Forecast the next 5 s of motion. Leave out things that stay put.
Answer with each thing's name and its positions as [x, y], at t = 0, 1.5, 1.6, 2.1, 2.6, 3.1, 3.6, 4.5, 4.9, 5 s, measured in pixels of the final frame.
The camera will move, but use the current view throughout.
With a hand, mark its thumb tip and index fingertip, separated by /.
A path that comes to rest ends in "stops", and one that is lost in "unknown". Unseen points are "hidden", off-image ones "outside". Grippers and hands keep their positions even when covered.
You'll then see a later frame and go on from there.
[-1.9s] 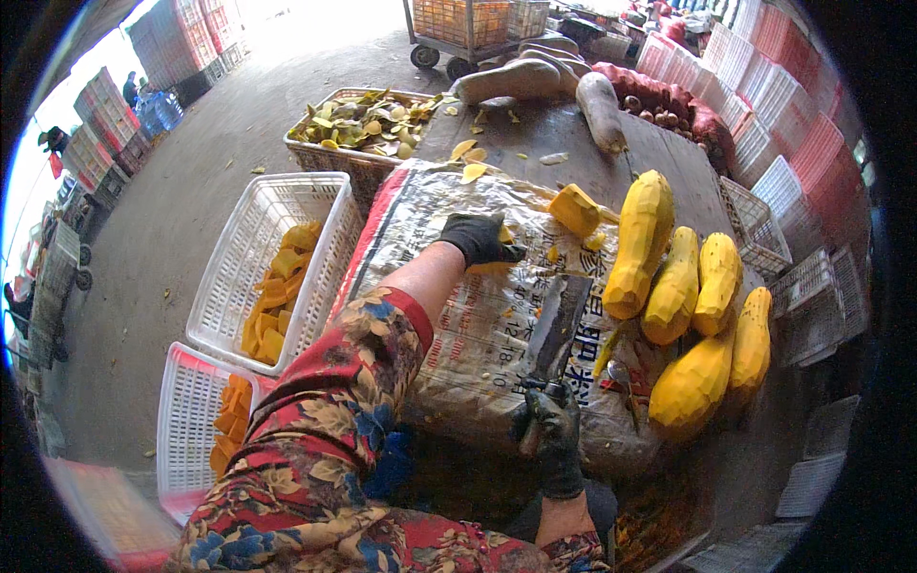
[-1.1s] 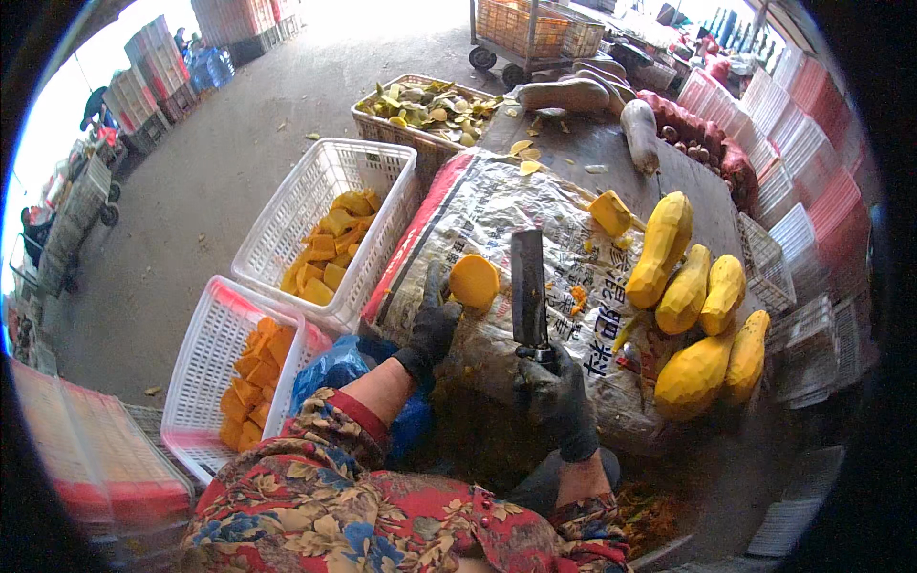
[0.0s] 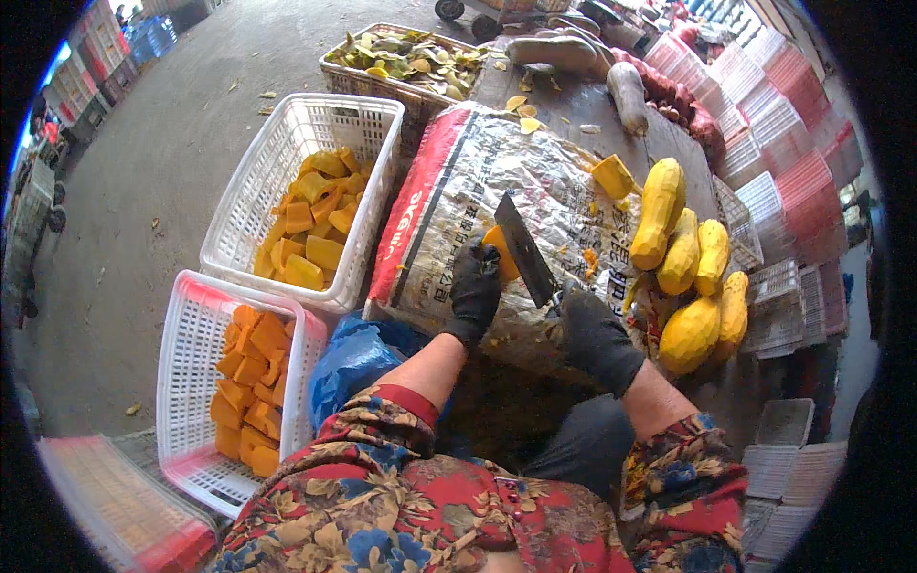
steel cleaver: [527, 255] [586, 205] [577, 206] [533, 205] [453, 113] [577, 219] [606, 286] [604, 280] [552, 257] [543, 252]
peeled squash chunk: [497, 254] [486, 251] [490, 250] [493, 235] [427, 162] [320, 156] stops
peeled squash chunk: [613, 178] [613, 178] [613, 178] [613, 178] [613, 178] [613, 178] [620, 181] [500, 226] [500, 252] [502, 251]
left hand: [493, 250]/[487, 243] [479, 266]/[479, 245] [494, 280]/[482, 247] [512, 247]/[495, 230] [420, 163]/[417, 153] [476, 222]/[480, 214] [619, 189]/[626, 153] [516, 237]/[488, 187] [483, 249]/[474, 225] [485, 241]/[479, 227]
right hand: [552, 330]/[560, 314] [566, 278]/[562, 271] [560, 265]/[550, 257] [515, 272]/[510, 261] [461, 178]/[449, 169] [546, 287]/[542, 276] [606, 322]/[574, 317] [595, 329]/[571, 323] [563, 317]/[562, 309] [553, 307]/[554, 302]

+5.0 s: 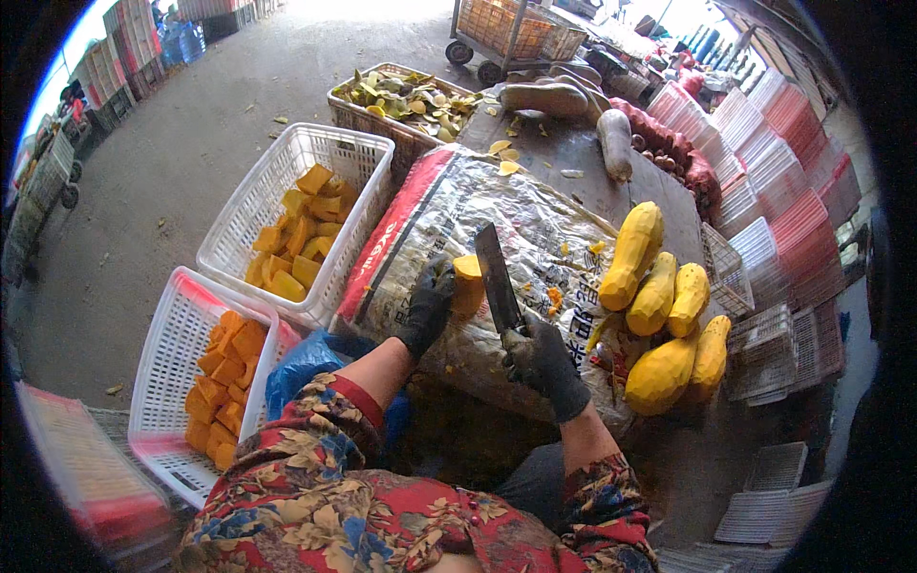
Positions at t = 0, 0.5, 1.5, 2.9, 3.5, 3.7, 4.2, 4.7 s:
steel cleaver: [499, 284] [495, 280] [531, 245] [530, 271] [671, 363] [661, 359] stops
long peeled squash: [632, 255] [632, 255] [632, 255] [632, 255] [643, 253] [649, 243] [645, 257] [643, 254]
left hand: [449, 272]/[446, 260] [466, 272]/[460, 265] [449, 294]/[450, 282] [285, 212]/[289, 204] [625, 284]/[604, 248] [638, 280]/[607, 240] [610, 258]/[598, 240] [554, 361]/[562, 334]
right hand: [504, 335]/[508, 332] [501, 335]/[510, 333] [521, 295]/[512, 280] [512, 311]/[494, 314] [635, 372]/[630, 357] [625, 374]/[617, 360] [620, 390]/[610, 377] [620, 392]/[611, 382]

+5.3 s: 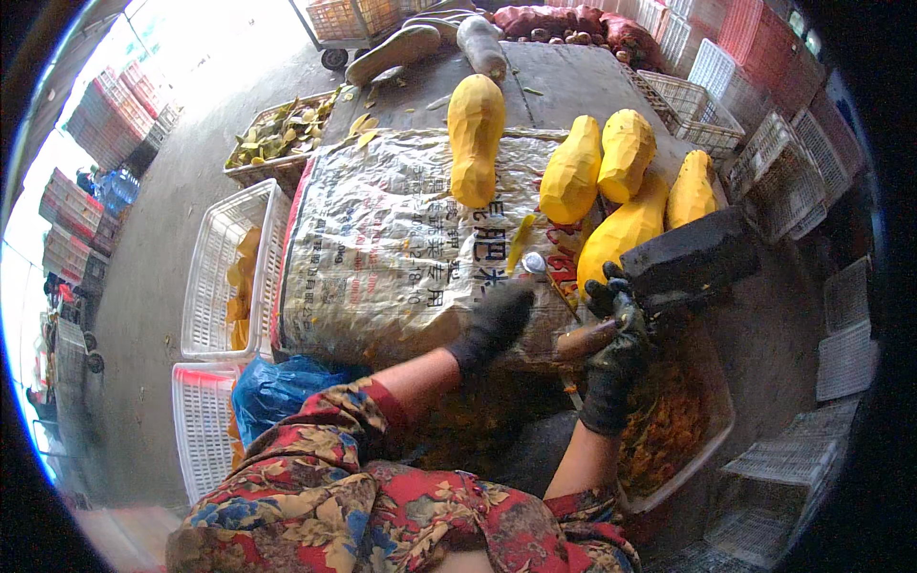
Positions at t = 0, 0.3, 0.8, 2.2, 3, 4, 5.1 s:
steel cleaver: [685, 264] [668, 256] [697, 286] [607, 233] [442, 250] [401, 241] [396, 239]
long peeled squash: [476, 139] [476, 139] [476, 139] [411, 195] [381, 237] [358, 231] [347, 220]
strip of squash peel: [519, 244] [524, 227] [543, 227] hidden hidden hidden hidden
left hand: [536, 304]/[535, 288] [528, 238]/[509, 222] [547, 266]/[547, 252] [397, 226]/[408, 184] [376, 291]/[343, 249] [381, 281]/[352, 236] [381, 282]/[351, 241]
right hand: [625, 297]/[611, 278] [611, 303]/[606, 287] [621, 313]/[611, 291] [507, 162]/[504, 151] [450, 304]/[451, 284] [420, 287]/[431, 274] [424, 309]/[431, 276]

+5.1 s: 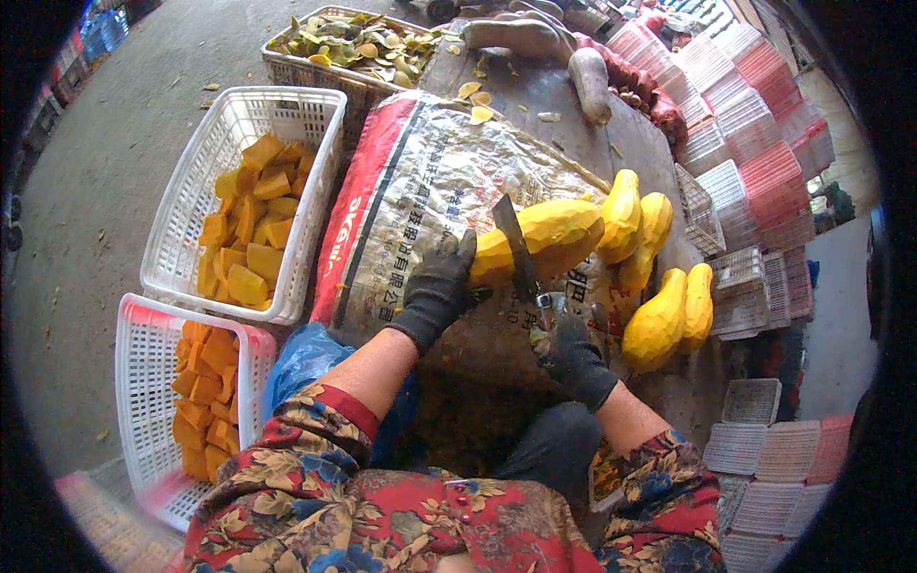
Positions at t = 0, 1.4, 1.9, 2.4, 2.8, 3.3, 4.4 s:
steel cleaver: [517, 254] [592, 230] [504, 200] [524, 230] [499, 284] [497, 290] [555, 239]
long peeled squash: [537, 239] [570, 246] stops
peeled squash neck piece: hidden [466, 264] [460, 269] [468, 276] [456, 281] stops
left hand: [484, 289]/[470, 234] [463, 295]/[440, 232] [459, 294]/[429, 234] [473, 291]/[462, 238] [432, 273]/[427, 249] [452, 276]/[449, 271] [459, 316]/[436, 239]
right hand: [531, 334]/[541, 303] [551, 299]/[556, 287] [480, 274]/[480, 261] [501, 309]/[503, 293] [528, 360]/[520, 353] [519, 384]/[529, 353] [527, 323]/[531, 312]

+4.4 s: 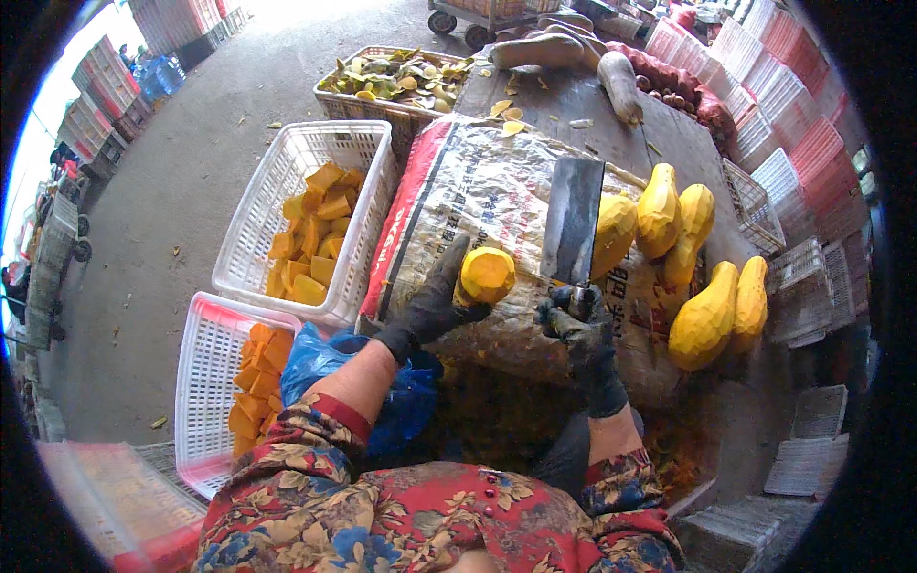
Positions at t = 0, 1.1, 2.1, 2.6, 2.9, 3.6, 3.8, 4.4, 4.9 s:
steel cleaver: [572, 226] [575, 193] [532, 259] [528, 253] [520, 262] [551, 239] [554, 225] [458, 136] [400, 138]
peeled squash neck piece: [486, 275] [518, 262] [532, 261] [532, 261] [531, 270] [509, 276] [511, 278] [467, 213] [310, 253]
left hand: [490, 308]/[466, 238] [503, 262]/[493, 224] [512, 261]/[509, 232] [514, 263]/[509, 230] [512, 269]/[508, 237] [510, 296]/[479, 230] [515, 301]/[494, 236] [466, 231]/[442, 198] [392, 246]/[385, 230]
right hand: [552, 311]/[555, 300] [563, 283]/[567, 265] [526, 338]/[525, 330] [522, 331]/[521, 329] [519, 343]/[513, 339] [536, 342]/[536, 336] [535, 305]/[535, 304] [459, 215]/[454, 209] [405, 232]/[400, 211]

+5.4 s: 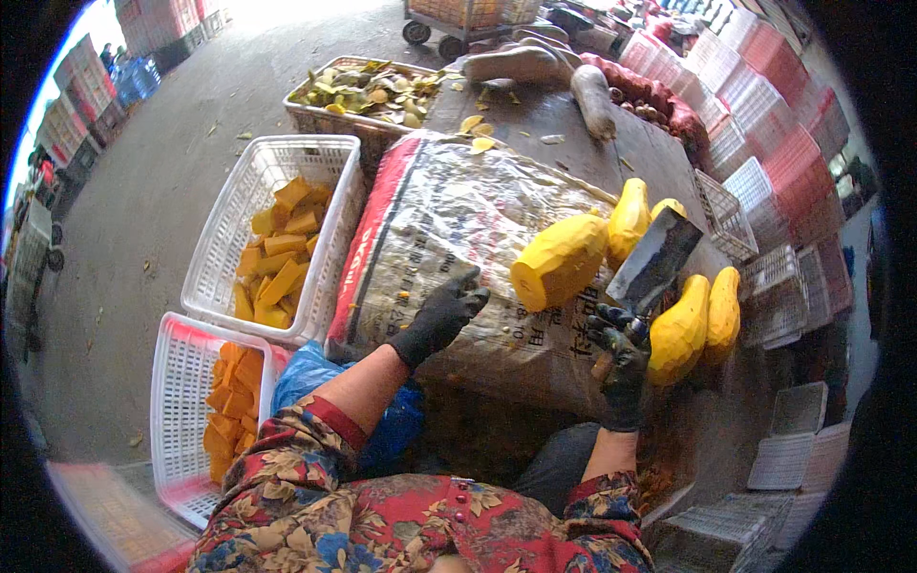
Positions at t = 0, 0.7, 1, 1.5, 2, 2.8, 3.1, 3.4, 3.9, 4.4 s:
steel cleaver: [652, 265] [620, 233] [612, 231] [608, 231] [572, 254] [577, 266] [569, 273] [549, 325] [541, 298] [533, 275]
long peeled squash: [560, 261] [562, 259] [553, 252] [518, 281] [530, 277] [541, 287] [541, 293] [543, 290] [528, 291] [436, 274]
left hand: [488, 292]/[479, 266] [579, 241]/[559, 228] [545, 266]/[526, 214] [524, 325]/[472, 246] [537, 317]/[489, 242] [548, 329]/[507, 253] [547, 332]/[507, 257] [544, 333]/[503, 260] [541, 333]/[483, 259] [416, 262]/[395, 238]
right hand: [623, 332]/[616, 312] [581, 274]/[579, 264] [570, 272]/[568, 266] [568, 306]/[572, 291] [589, 351]/[592, 332] [594, 365]/[592, 357] [600, 379]/[600, 377] [542, 373]/[551, 352] [502, 391]/[510, 379] [553, 332]/[558, 321]

